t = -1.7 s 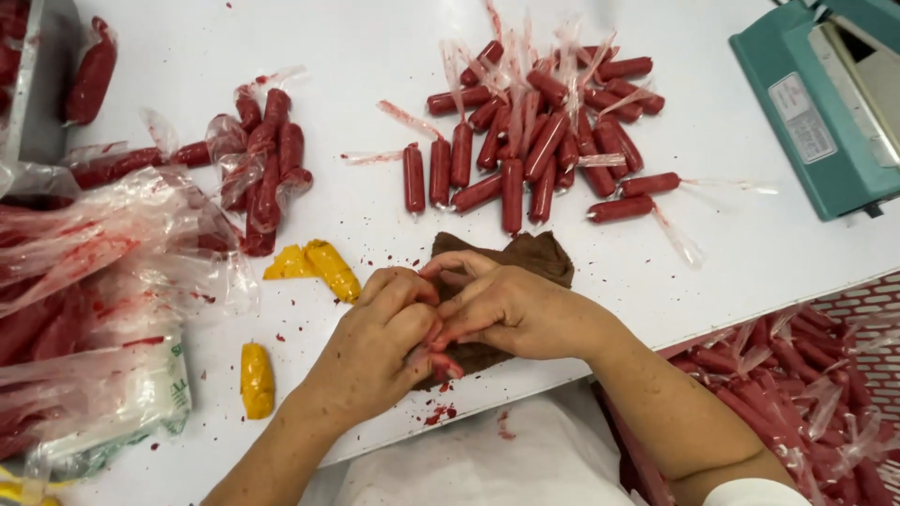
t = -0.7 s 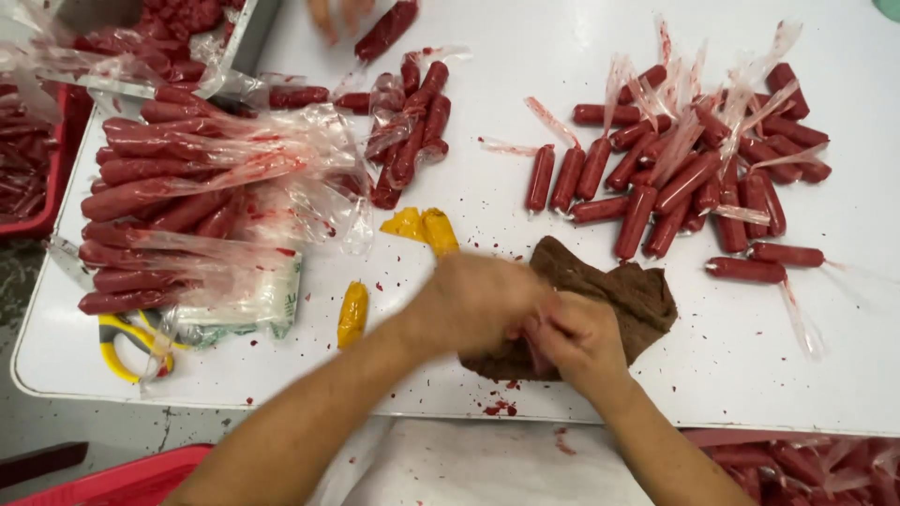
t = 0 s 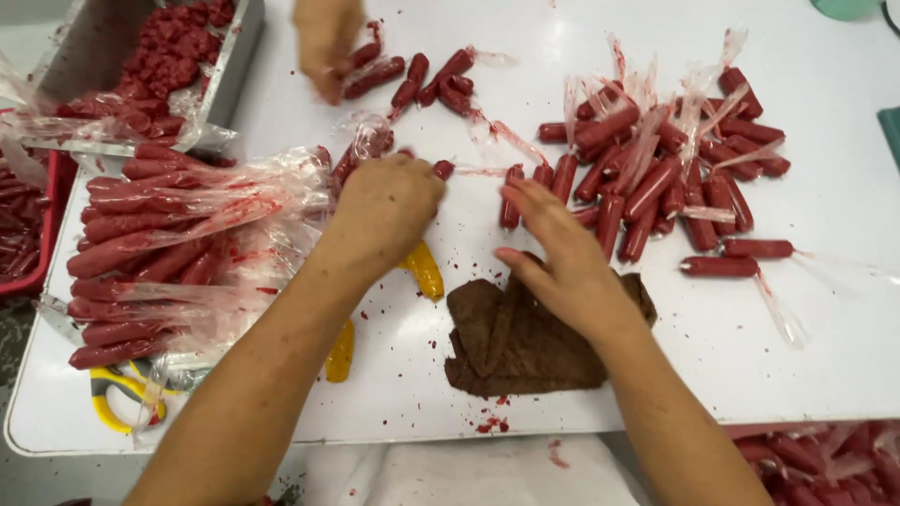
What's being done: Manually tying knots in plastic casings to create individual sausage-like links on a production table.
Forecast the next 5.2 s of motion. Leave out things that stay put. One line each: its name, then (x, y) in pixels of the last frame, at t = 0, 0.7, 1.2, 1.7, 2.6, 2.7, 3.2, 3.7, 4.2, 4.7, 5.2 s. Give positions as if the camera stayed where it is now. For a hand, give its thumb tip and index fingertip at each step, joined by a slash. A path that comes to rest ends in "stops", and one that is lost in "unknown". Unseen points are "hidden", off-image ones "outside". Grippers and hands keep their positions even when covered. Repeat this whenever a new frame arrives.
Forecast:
red sausage link in plastic casing: hidden (498, 307) (498, 318) (497, 289) (493, 385) (485, 347) (532, 344) (525, 373) (520, 329) (544, 359) (639, 266)
left hand: (424, 201)/(425, 206) (485, 219)/(500, 245) (550, 239)/(556, 249) (463, 219)/(465, 231) (496, 349)/(514, 357) (510, 325)/(520, 348) (534, 339)/(542, 351) (537, 377)/(522, 350) (520, 368)/(506, 327) (546, 339)/(565, 341) (461, 223)/(486, 189)
right hand: (496, 260)/(499, 196) (496, 274)/(476, 273) (522, 286)/(503, 280) (496, 289)/(489, 306) (534, 338)/(527, 338) (531, 307)/(515, 294) (560, 351)/(539, 333) (538, 361)/(513, 364) (523, 316)/(537, 298) (518, 348)/(509, 294) (647, 210)/(635, 215)

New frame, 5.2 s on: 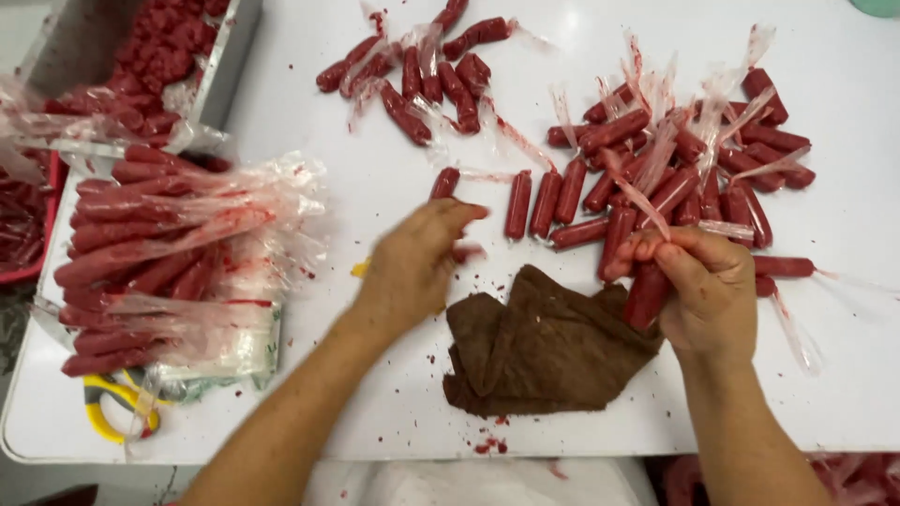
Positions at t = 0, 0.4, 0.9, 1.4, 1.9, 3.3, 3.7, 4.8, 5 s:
red sausage link in plastic casing: (647, 295) (568, 368) (677, 195) (649, 219) stops
red sausage link in plastic casing: (405, 115) (405, 115) (403, 119) (511, 177) (488, 331) (461, 429) (474, 339) (512, 362) (509, 367)
left hand: (458, 247)/(485, 214) (571, 365)/(583, 355) (367, 104)/(357, 69) (506, 122)/(501, 128) (493, 248)/(517, 237) (502, 400)/(510, 409) (515, 363)/(512, 390) (499, 373)/(474, 319) (521, 358)/(529, 347)
right hand: (658, 247)/(645, 251) (568, 366)/(552, 374) (666, 220)/(689, 161) (504, 155)/(474, 142) (516, 273)/(494, 283) (516, 391)/(517, 380) (546, 370)/(533, 357) (513, 344)/(551, 313) (507, 356)/(544, 325)

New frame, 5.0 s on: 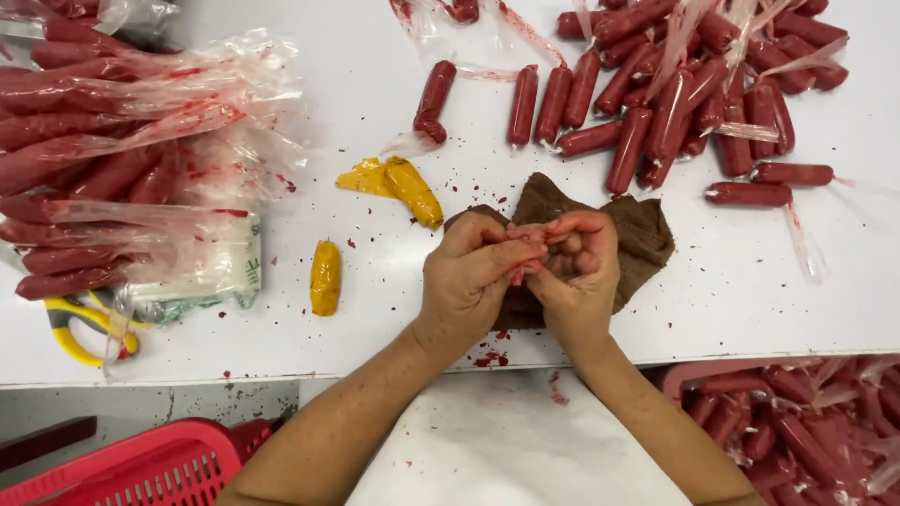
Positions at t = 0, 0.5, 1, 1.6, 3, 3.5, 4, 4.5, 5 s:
red sausage link in plastic casing: (520, 267) (536, 277) (614, 77) (614, 77) (614, 77) (614, 77) (614, 77) (614, 77) hidden
red sausage link in plastic casing: (435, 98) (435, 98) (530, 125) (495, 264) (473, 217) (516, 304) (520, 270) (555, 292) (654, 81)
left hand: (533, 258)/(542, 246) (501, 173)/(495, 181) (506, 63)/(506, 87) (310, 200)/(391, 145) (495, 275)/(496, 301) (535, 324)/(522, 270) (529, 304)/(508, 264) (555, 276)/(560, 288) (453, 6)/outside
right hand: (514, 261)/(555, 229) (512, 236)/(497, 257) (520, 106)/(502, 112) (541, 232)/(512, 243) (519, 283)/(516, 289) (523, 287)/(513, 302) (522, 250)/(538, 239) (533, 292)/(507, 230) (717, 60)/outside

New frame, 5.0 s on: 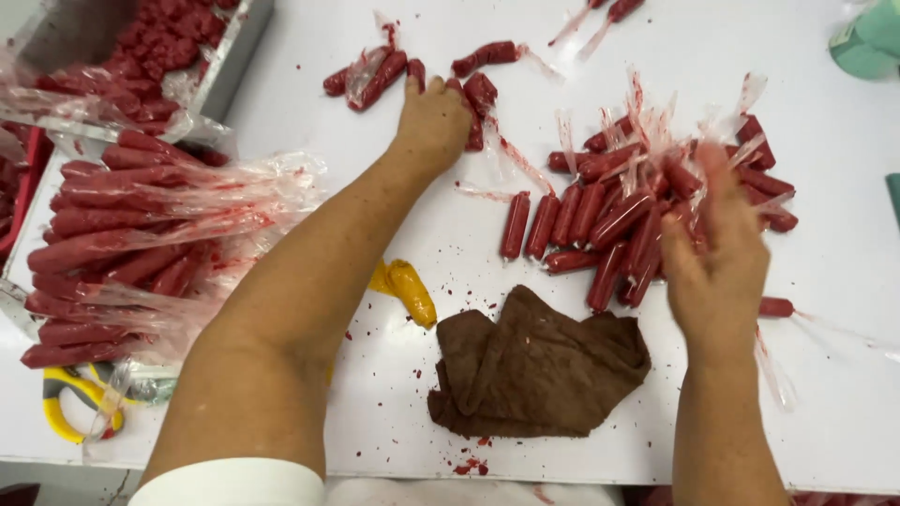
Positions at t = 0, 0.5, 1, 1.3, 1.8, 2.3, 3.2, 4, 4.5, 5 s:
yellow wrapped roll: (320, 372) (320, 372) (320, 372) (320, 372) (320, 372) (320, 372) (472, 387) (397, 336) (311, 279) (311, 279)
red sausage link in plastic casing: (468, 119) (545, 343) (505, 361) (496, 398) (458, 452) (484, 329) (503, 346) (503, 355) (478, 393) (431, 355)
left hand: (460, 138)/(456, 126) (537, 211)/(509, 217) (413, 398)/(456, 438) outside (468, 421)/(496, 404) (500, 368)/(502, 382) (462, 412)/(460, 385) (398, 364)/(390, 315) (490, 402)/(476, 377) (445, 368)/(429, 320)
right hand: (670, 218)/(714, 142) (548, 254)/(541, 267) (472, 403)/(466, 396) (473, 499)/(461, 481) (505, 430)/(512, 415) (500, 352)/(496, 354) (518, 339)/(514, 332) (524, 357)/(518, 346) (492, 393)/(472, 398) (439, 368)/(465, 335)

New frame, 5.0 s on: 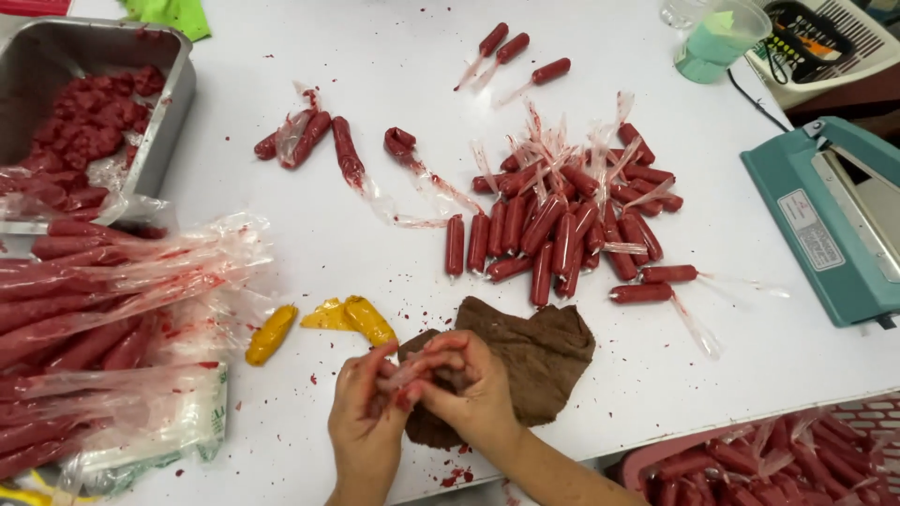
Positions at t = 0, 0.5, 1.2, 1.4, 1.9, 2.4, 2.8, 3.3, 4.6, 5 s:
red sausage link in plastic casing: (401, 379) (470, 398) (654, 233) stops
red sausage link in plastic casing: (347, 152) (347, 152) (440, 292) (479, 331) (468, 416) (462, 430) (451, 396) (446, 430) (460, 399) (465, 427)
left hand: (416, 387)/(393, 346) (394, 318)/(414, 313) (446, 226)/(457, 215) (470, 246)/(474, 245) (356, 378)/(378, 318) outside (448, 413)/(443, 415) (292, 423)/(373, 433) (469, 392)/(466, 422) (497, 442)/(474, 397)
right hand: (410, 386)/(428, 351) (439, 371)/(430, 370) (489, 264)/(473, 236) (479, 319)/(452, 310) (467, 400)/(460, 402) (480, 489)/(459, 503) (472, 445)/(442, 415) (465, 427)/(453, 442) (494, 398)/(484, 388) (481, 403)/(463, 418)

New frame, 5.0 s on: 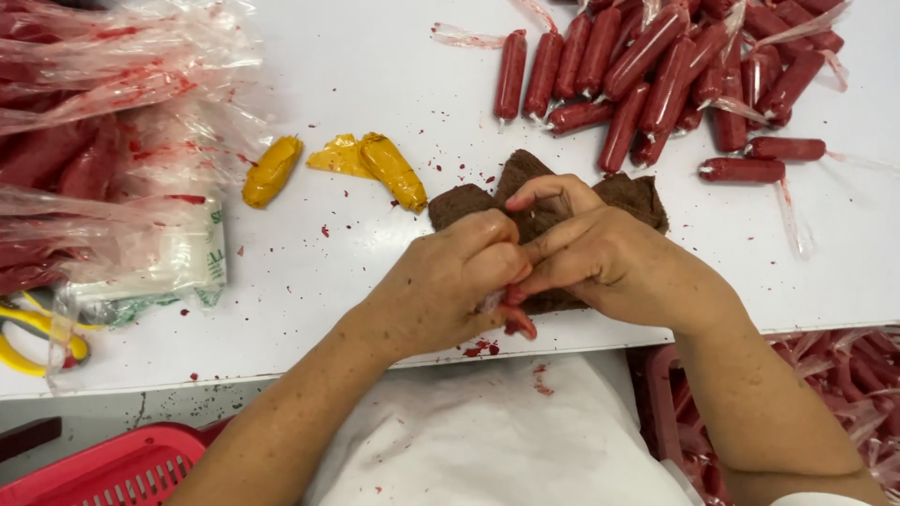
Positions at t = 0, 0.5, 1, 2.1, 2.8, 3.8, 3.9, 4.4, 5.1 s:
red sausage link in plastic casing: (509, 306) (531, 256) (622, 202) (754, 161) stops
red sausage link in plastic casing: outside outside outside (533, 193) (514, 242) (538, 252) (499, 235) (489, 215) (475, 185)
left hand: (541, 324)/(521, 272) (543, 250)/(551, 230) outside (641, 11)/(621, 31) (544, 256)/(533, 206) (460, 394)/(516, 296) (372, 250)/(416, 240) (466, 394)/(464, 403) (510, 236)/(526, 251)
right hand: (529, 279)/(505, 293) (534, 252)/(580, 229) (622, 156)/(610, 159) (558, 194)/(552, 199) (546, 214)/(538, 209) (548, 281)/(501, 268) (480, 298)/(477, 294) (509, 358)/(501, 342) (517, 215)/(510, 215)

